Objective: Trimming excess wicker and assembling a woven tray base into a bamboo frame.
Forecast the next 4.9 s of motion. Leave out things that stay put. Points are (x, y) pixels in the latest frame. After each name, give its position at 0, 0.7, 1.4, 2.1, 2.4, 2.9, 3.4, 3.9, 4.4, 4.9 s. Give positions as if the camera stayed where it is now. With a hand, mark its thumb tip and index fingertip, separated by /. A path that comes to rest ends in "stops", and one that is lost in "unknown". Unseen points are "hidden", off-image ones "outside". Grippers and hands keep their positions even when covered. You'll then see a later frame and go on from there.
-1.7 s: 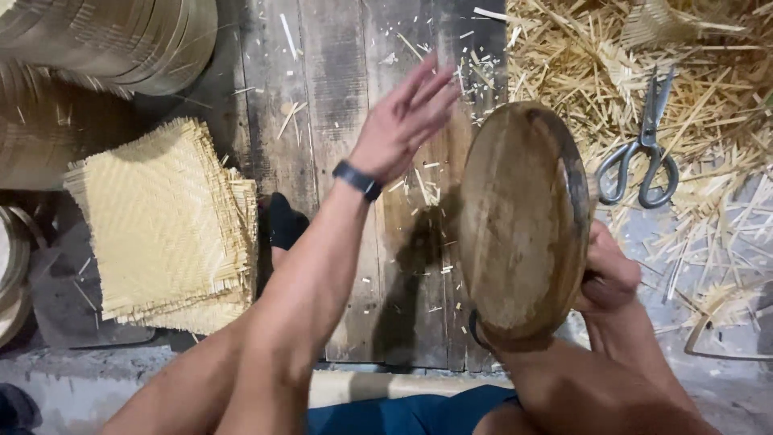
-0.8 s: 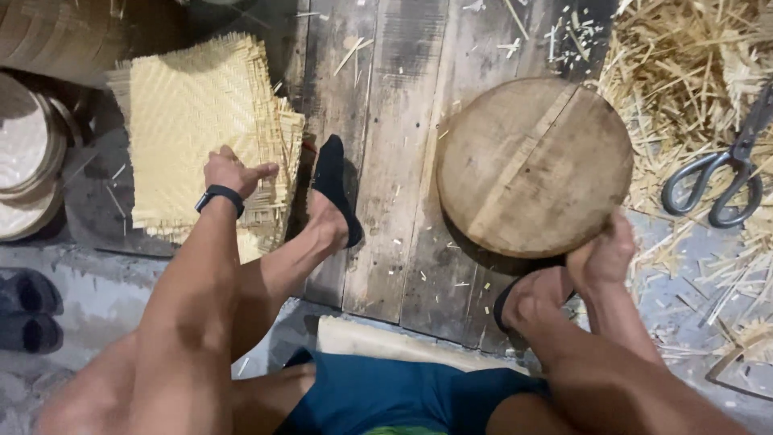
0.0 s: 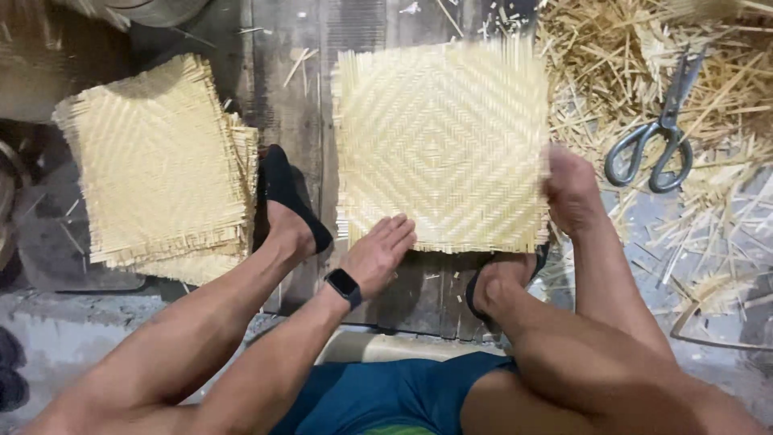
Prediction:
woven bamboo mat: (440, 147) (439, 129) (439, 133) (449, 138) stops
bamboo hoop: hidden hidden hidden hidden hidden outside (729, 275) (525, 89) (522, 141) (499, 118)
left hand: (391, 246)/(410, 226) (357, 147)/(349, 149) (355, 145)/(341, 135) (369, 148)/(351, 143) (371, 146)/(353, 141) (374, 147)/(348, 135) (640, 173)/(667, 115) (344, 84)/(369, 90) (366, 67)/(364, 113) (341, 83)/(359, 115)
right hand: (556, 142)/(525, 149) (440, 180)/(445, 140) (437, 181)/(440, 141) outside outside outside outside outside/(706, 98) outside/(741, 103) (730, 56)/(660, 82)

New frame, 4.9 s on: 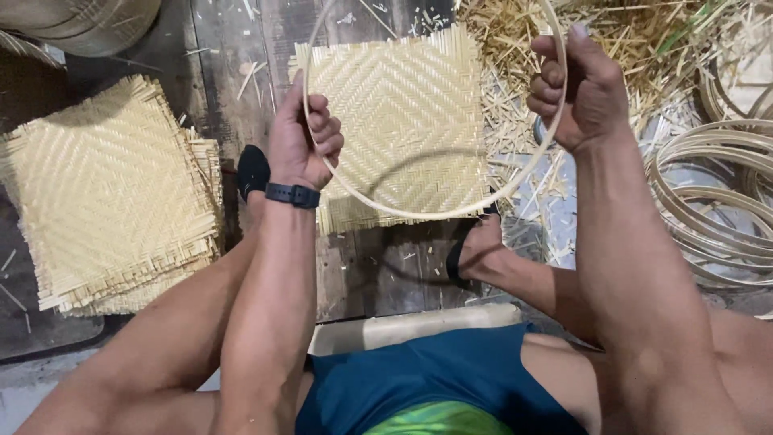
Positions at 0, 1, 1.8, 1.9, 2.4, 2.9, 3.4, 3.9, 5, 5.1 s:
woven bamboo mat: (396, 128) (396, 128) (396, 128) (396, 128) (396, 128) (386, 132) (396, 127) (388, 135) (383, 132) (380, 141)
bamboo hoop: (435, 91) (372, 136) (380, 148) (381, 144) (380, 144) (388, 133) (397, 127) (386, 125) (390, 120) (388, 129)
left hand: (294, 78)/(315, 103) (291, 151)/(284, 150) (306, 161)/(299, 159) (308, 163)/(300, 160) (303, 162)/(297, 159) (365, 69)/(357, 46) (381, 61)/(381, 55) (385, 52)/(379, 74) (308, 72)/(297, 80) (309, 100)/(305, 119)
right hand: (579, 23)/(541, 50) (454, 124)/(456, 101) (457, 130)/(461, 128) (457, 130)/(461, 127) (456, 134)/(460, 132) (358, 230)/(359, 173) (365, 221)/(356, 177) (396, 53)/(398, 58) (319, 60)/(344, 85) (315, 68)/(349, 93)

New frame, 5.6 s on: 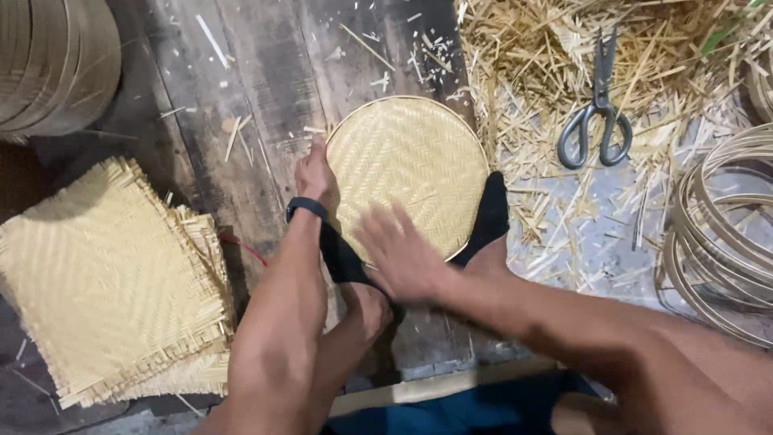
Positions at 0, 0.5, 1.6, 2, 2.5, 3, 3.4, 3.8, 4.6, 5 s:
round wooden mold: hidden hidden (427, 181) (434, 187) (443, 196) (438, 193) (439, 181) (442, 177) (447, 176) (446, 170)
woven bamboo mat: (406, 179) (410, 180) (345, 192) (480, 113) (475, 120) (476, 117) (487, 115) (399, 98) (461, 90) (489, 98)
bamboo hoop: (407, 181) (410, 184) (426, 184) (434, 187) (438, 195) (438, 193) (439, 181) (442, 177) (447, 176) (446, 170)
large metal scissors: (599, 106) (599, 106) (599, 106) (599, 106) (595, 123) (560, 211) (536, 194) (543, 171) (544, 152) (539, 144)
left hand: (317, 138)/(331, 169) (305, 150)/(295, 161) (277, 160)/(292, 151) (380, 130)/(355, 102) (451, 146)/(425, 116) (455, 163)/(390, 151) (479, 164)/(411, 139) (489, 175)/(433, 128) (482, 213)/(465, 139) (467, 225)/(480, 153)
right hand: (369, 255)/(359, 213) (412, 244)/(395, 212) (546, 132)/(509, 136) (559, 163)/(563, 156) (572, 167)/(599, 151) (545, 217)/(558, 211) (525, 208)/(545, 199) (541, 183)/(559, 179) (543, 169)/(560, 160) (539, 163)/(560, 152)

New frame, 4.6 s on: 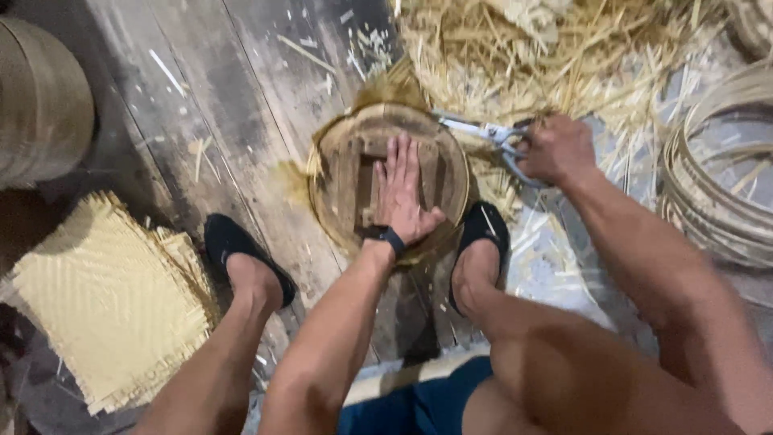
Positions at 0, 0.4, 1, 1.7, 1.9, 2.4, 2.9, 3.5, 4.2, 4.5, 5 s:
woven bamboo mat: (389, 92) (419, 94) (326, 95) (393, 93) (406, 90) (328, 124) (359, 100) hidden hidden hidden hidden
large metal scissors: (501, 135) (495, 128) (495, 135) (487, 129) (480, 121) (454, 119) (455, 115) (485, 129) (447, 119) (536, 103) (558, 108)
left hand: (439, 211)/(404, 139) (426, 225)/(422, 152) (439, 190)/(386, 151) (432, 225)/(405, 164) (425, 238)/(413, 173) (396, 250)/(417, 190) (440, 187)/(387, 139) (412, 231)/(417, 164) (397, 233)/(429, 190) (391, 241)/(429, 205) (407, 110)/(390, 114)
right hand: (505, 153)/(525, 139) (500, 147)/(523, 131) (493, 151)/(515, 127) (476, 134)/(484, 120) (475, 130)/(490, 114) (483, 133)/(508, 116) (474, 138)/(511, 136) (508, 141)/(521, 130) (463, 136)/(491, 105) (522, 124)/(547, 126) (454, 180)/(461, 177)

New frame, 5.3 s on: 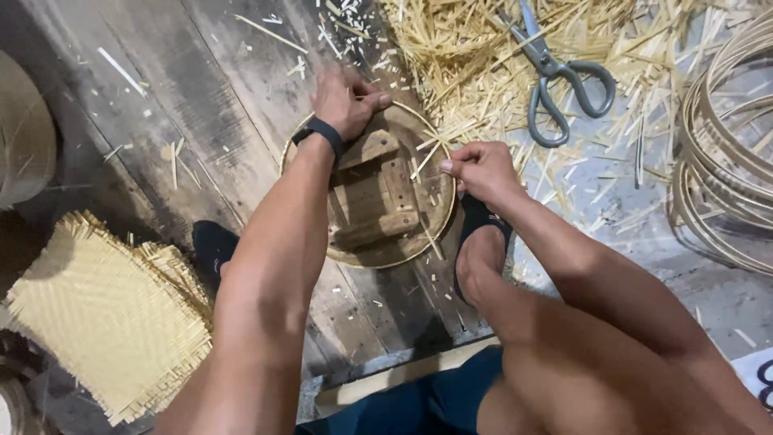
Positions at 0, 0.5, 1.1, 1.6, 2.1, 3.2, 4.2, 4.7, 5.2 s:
round wooden mold: (374, 184) (372, 179) (369, 165) (363, 157) (370, 163) (401, 175) (384, 173) (374, 174) (349, 164)
bamboo hoop: (370, 184) (372, 179) (369, 165) (363, 157) (370, 163) (291, 158) hidden hidden hidden
woven bamboo mat: (103, 317) (103, 317) (103, 317) (103, 317) (103, 317) (103, 317) (81, 331) (89, 331) outside
left hand: (386, 97)/(365, 98) (292, 150)/(290, 150) (331, 240)/(339, 240) (341, 236)/(349, 239) (315, 95)/(311, 97) (225, 215)/(228, 194) (180, 278)/(126, 303) (191, 295)/(141, 315) (50, 364)/(52, 351)
right hand: (445, 165)/(450, 165) (468, 171)/(476, 152) (450, 186)/(451, 169) (446, 184)/(452, 182) (452, 229)/(465, 227) (445, 162)/(433, 167) (453, 144)/(413, 140) (451, 162)/(439, 151) (428, 170)/(426, 181)

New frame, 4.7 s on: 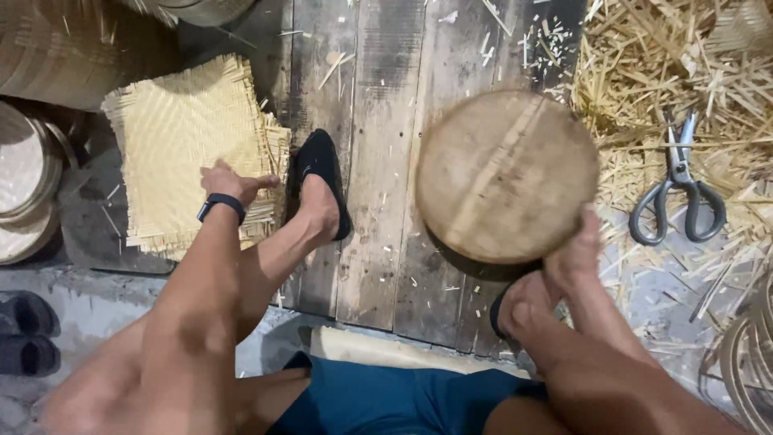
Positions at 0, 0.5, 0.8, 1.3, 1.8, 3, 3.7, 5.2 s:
round wooden mold: (507, 176) (488, 157) hidden hidden hidden hidden hidden hidden
bundle of bamboo hoops: (749, 356) (749, 356) (749, 356) (749, 356) (749, 356) outside outside outside
woven bamboo mat: (191, 151) (162, 86) (466, 129) (490, 153) (489, 149) (498, 165) stops
bamboo hoop: hidden hidden hidden hidden hidden hidden outside (552, 161)
left hand: (276, 179)/(223, 169) (174, 153)/(178, 144) (405, 240)/(423, 219) (404, 156)/(373, 131) (406, 154)/(392, 151) (398, 167)/(379, 156) (369, 133)/(342, 109) (407, 96)/(407, 136)
right hand: (591, 204)/(575, 191) (557, 200)/(542, 209) (641, 172)/(587, 165) (554, 189)/(564, 180) (481, 200)/(492, 160) outside outside outside/(732, 135)

